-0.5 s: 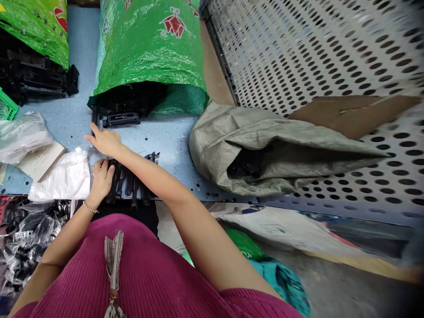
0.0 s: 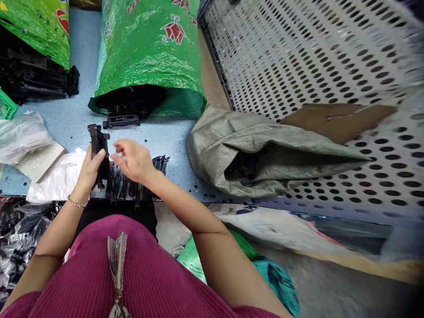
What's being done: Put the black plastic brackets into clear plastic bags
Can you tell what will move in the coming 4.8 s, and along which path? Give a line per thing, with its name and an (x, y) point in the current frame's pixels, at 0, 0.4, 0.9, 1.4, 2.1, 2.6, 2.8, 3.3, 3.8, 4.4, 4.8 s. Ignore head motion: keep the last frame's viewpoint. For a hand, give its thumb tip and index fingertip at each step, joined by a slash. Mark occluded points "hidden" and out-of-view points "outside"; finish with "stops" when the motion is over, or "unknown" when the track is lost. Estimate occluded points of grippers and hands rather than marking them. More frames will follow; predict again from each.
black plastic bracket: (99, 155) (101, 157) (107, 174) (105, 175) (75, 173) (81, 170) (70, 175) (79, 171) (81, 170) (81, 189) (77, 189)
clear plastic bag: hidden hidden hidden hidden (71, 192) (70, 189) (72, 192) (72, 190) (71, 186) (67, 180) (79, 184)
left hand: (104, 148)/(105, 145) (105, 151)/(106, 144) (103, 162)/(110, 172) (95, 180)/(94, 171) (68, 183)/(68, 186) (67, 184)/(64, 185) (71, 184)/(69, 185) (71, 180)/(72, 183) (55, 185)/(64, 180) (58, 182)/(62, 168) (84, 211)/(93, 191)
right hand: (105, 158)/(108, 152) (108, 166)/(116, 175) (150, 179)/(156, 162) (110, 197)/(109, 181) (88, 183)/(82, 183) (91, 177)/(87, 179) (86, 182)/(82, 184) (90, 178)/(85, 180) (92, 179)/(89, 178) (98, 186)/(81, 201) (87, 194)/(84, 198)

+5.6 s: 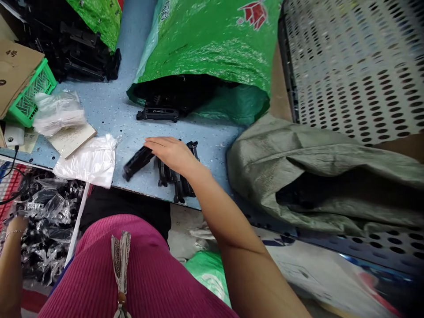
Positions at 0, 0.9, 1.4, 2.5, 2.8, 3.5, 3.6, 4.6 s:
black plastic bracket: (138, 162) (108, 145) (106, 150) (109, 174) (98, 174) hidden hidden hidden
black plastic bracket: (164, 171) (164, 171) (164, 171) (164, 171) (164, 171) (153, 163) (142, 160) (108, 172)
right hand: (152, 149)/(141, 146) (107, 157)/(106, 159) (107, 163)/(106, 166) (111, 180)/(109, 186) (106, 194)/(103, 196) (160, 174)/(160, 170) (149, 171)/(148, 164) (114, 181)/(112, 183)

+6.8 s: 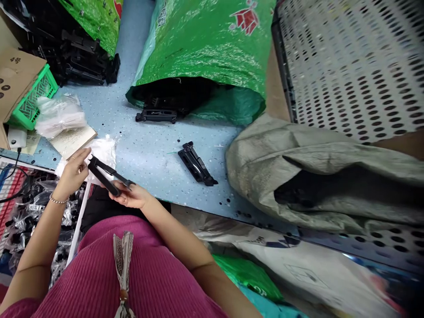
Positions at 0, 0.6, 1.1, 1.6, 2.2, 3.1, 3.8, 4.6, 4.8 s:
black plastic bracket: (109, 177) (112, 181) (52, 192) hidden hidden hidden hidden hidden hidden
black plastic bracket: (197, 164) (197, 164) (197, 164) (177, 162) (159, 154) (117, 150) (113, 176) (116, 174) (120, 184)
clear plastic bag: (93, 164) (94, 166) (51, 190) hidden hidden hidden hidden hidden hidden
clear plastic bag: hidden hidden hidden (92, 163) (99, 168) (99, 170) (94, 164) (93, 167) (90, 163)
left hand: (88, 169)/(94, 151) (90, 176)/(94, 157) (64, 218)/(70, 206) (46, 201)/(42, 204) (101, 163)/(97, 163) (95, 163)/(93, 164) (85, 164)/(91, 148) (84, 175)/(86, 155) (80, 172)/(81, 151)
right hand: (114, 181)/(110, 186) (116, 187)/(110, 190) (128, 183)/(121, 174) (177, 171)/(167, 163) (157, 164)/(154, 166) (115, 164)/(114, 165) (114, 182)/(111, 187) (118, 180)/(118, 183) (125, 190)/(122, 196)

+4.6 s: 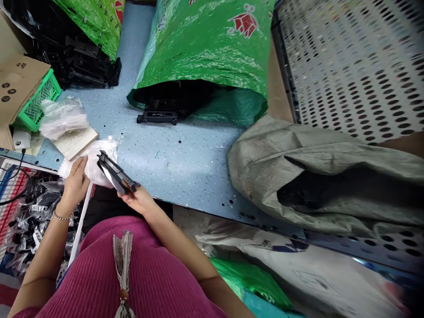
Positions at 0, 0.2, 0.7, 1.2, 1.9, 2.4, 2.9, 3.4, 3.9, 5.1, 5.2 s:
black plastic bracket: (117, 174) (121, 184) (105, 172) (108, 163) hidden hidden hidden hidden hidden hidden hidden
black plastic bracket: (158, 117) (158, 117) (158, 117) (158, 117) (157, 115) (133, 157) (147, 150) (163, 167) (184, 158) stops
black plastic bracket: hidden hidden hidden hidden hidden hidden hidden (166, 97) (146, 142) (158, 164) (158, 164)
black plastic bracket: hidden hidden hidden hidden hidden hidden hidden (183, 95) (183, 95) (147, 138) (151, 144)
clear plastic bag: (95, 168) (92, 164) (102, 164) (107, 159) hidden hidden hidden hidden hidden hidden hidden
left hand: (85, 176)/(88, 155) (82, 172)/(83, 152) (98, 191)/(108, 174) (113, 200)/(125, 183) unknown
right hand: (118, 180)/(119, 183) (126, 190)/(123, 196) (110, 178)/(109, 178) (112, 183)/(110, 178) (155, 116)/(159, 109) (137, 166)/(132, 177) (146, 170)/(146, 176) (172, 103)/(172, 94) (156, 138)/(152, 146) (153, 142)/(149, 146) (159, 129)/(157, 141)

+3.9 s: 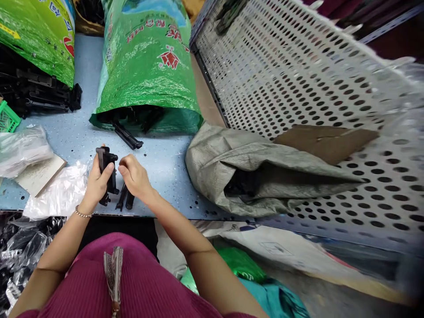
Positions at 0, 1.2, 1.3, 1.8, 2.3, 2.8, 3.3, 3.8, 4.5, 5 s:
black plastic bracket: (127, 194) (127, 194) (127, 194) (127, 194) (127, 194) (127, 194) (127, 194) (127, 194) (127, 194) (146, 190)
black plastic bracket: (106, 173) (135, 197) stops
black plastic bracket: (127, 136) (106, 169) (109, 176) (110, 179) (111, 191) (117, 193) (125, 196) stops
black plastic bracket: hidden hidden hidden hidden (152, 123) (118, 183) (114, 185) (110, 186) (111, 190) (111, 190)
black plastic bracket: hidden hidden hidden hidden hidden hidden hidden (137, 122) (107, 174) (106, 182)
left hand: (112, 163)/(106, 147) (108, 160)/(101, 146) (110, 164)/(107, 150) (110, 168)/(109, 156) (106, 183)/(107, 174) (121, 171)/(122, 171) unknown
right hand: (117, 165)/(118, 170) (115, 169)/(115, 171) (118, 156)/(121, 165) (110, 188)/(116, 194) (149, 134)/(152, 126) (127, 168)/(126, 168) (113, 178)/(116, 189) (134, 122)/(130, 129) (116, 162)/(120, 171) (138, 191)/(140, 178)

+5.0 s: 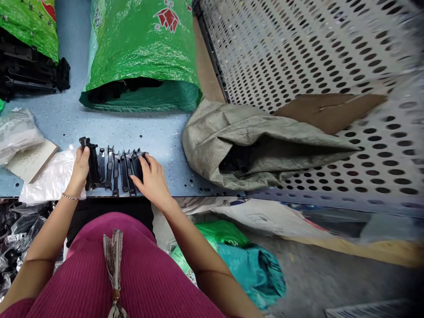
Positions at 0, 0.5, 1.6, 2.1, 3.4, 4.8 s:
black plastic bracket: (106, 168) (106, 168) (106, 168) (106, 168) (97, 158) (82, 187)
black plastic bracket: (100, 164) (101, 171) (65, 173) (70, 193) hidden hidden
clear plastic bag: hidden (58, 182) (66, 193) (57, 186) hidden hidden
clear plastic bag: hidden hidden hidden hidden (59, 184) (69, 185)
right hand: (133, 171)/(136, 159) (106, 191)/(104, 173) (76, 181)/(76, 182) (84, 193)/(79, 202) (111, 155)/(104, 150) (85, 188)/(81, 197)

